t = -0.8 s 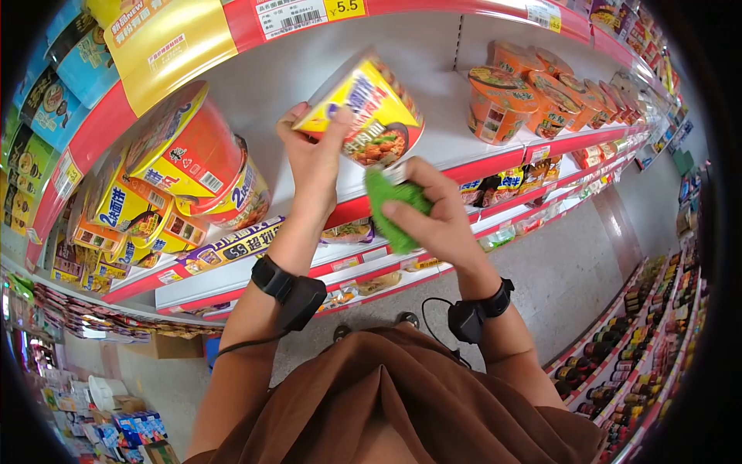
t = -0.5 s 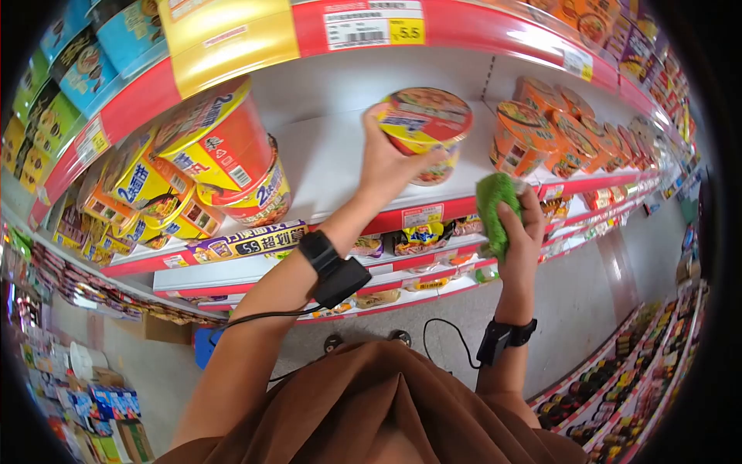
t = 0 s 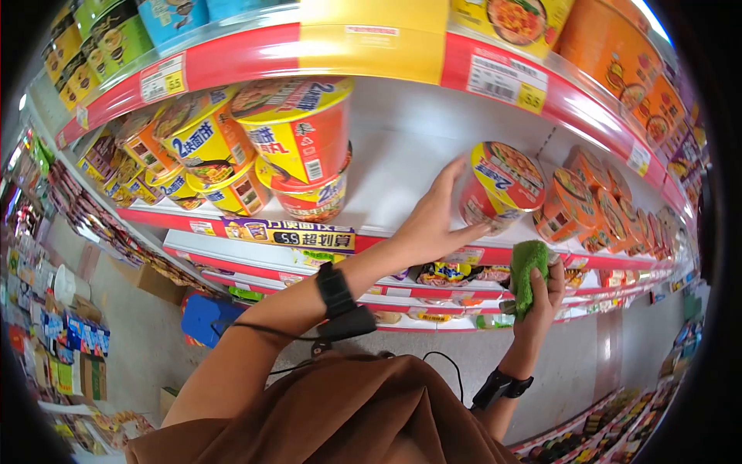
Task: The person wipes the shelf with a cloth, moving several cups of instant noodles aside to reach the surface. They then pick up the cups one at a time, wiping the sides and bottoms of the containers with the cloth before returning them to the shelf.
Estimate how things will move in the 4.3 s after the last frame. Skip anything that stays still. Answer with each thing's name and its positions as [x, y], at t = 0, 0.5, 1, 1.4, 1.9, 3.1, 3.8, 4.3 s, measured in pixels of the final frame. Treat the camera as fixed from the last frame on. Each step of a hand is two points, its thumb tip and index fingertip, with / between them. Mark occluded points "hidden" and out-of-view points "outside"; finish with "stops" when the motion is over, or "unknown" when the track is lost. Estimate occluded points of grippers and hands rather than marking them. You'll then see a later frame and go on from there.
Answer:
red and yellow noodle cup: [298, 128] [298, 128] [307, 124] [402, 221] [408, 218] [371, 223] [381, 228] [422, 214]
green cleaning cloth: [527, 276] [455, 247] [456, 260] [504, 247] [394, 266] [485, 259] [456, 221] [485, 219]
left hand: [482, 231]/[462, 158] [300, 186]/[223, 144] [336, 150]/[233, 96] [388, 281]/[343, 170] [391, 281]/[371, 178] [355, 305]/[337, 218] [320, 233]/[364, 194] [364, 205]/[361, 168]
right hand: [531, 270]/[537, 252] [460, 241]/[461, 219] [460, 254]/[464, 236] [511, 245]/[524, 218] [391, 298]/[386, 266] [478, 251]/[488, 242] [428, 235]/[454, 194] [499, 201]/[496, 189]

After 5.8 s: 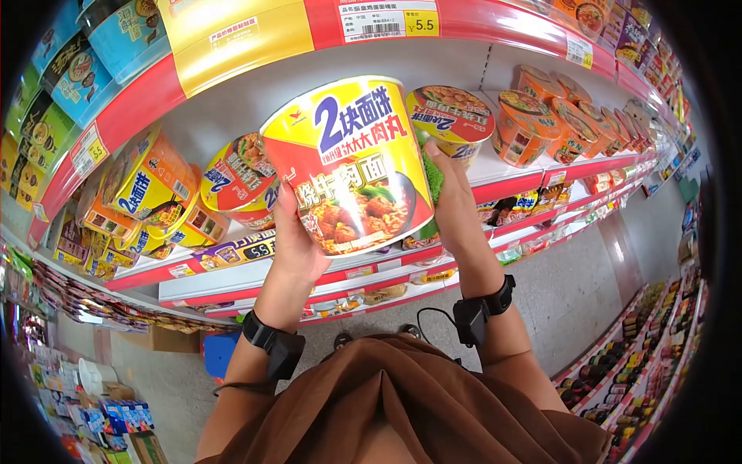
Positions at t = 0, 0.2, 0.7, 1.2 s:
red and yellow noodle cup: [350, 166] [346, 157] [329, 135] [353, 122]
green cleaning cloth: [432, 180] [423, 194] [402, 210] [366, 203]
left hand: [273, 184]/[324, 153] [267, 169]/[333, 147] [256, 145]/[322, 121] [298, 127]/[354, 111]
right hand: [423, 162]/[416, 153] [422, 159]/[415, 149] [412, 189]/[400, 194] [362, 210]/[372, 183]

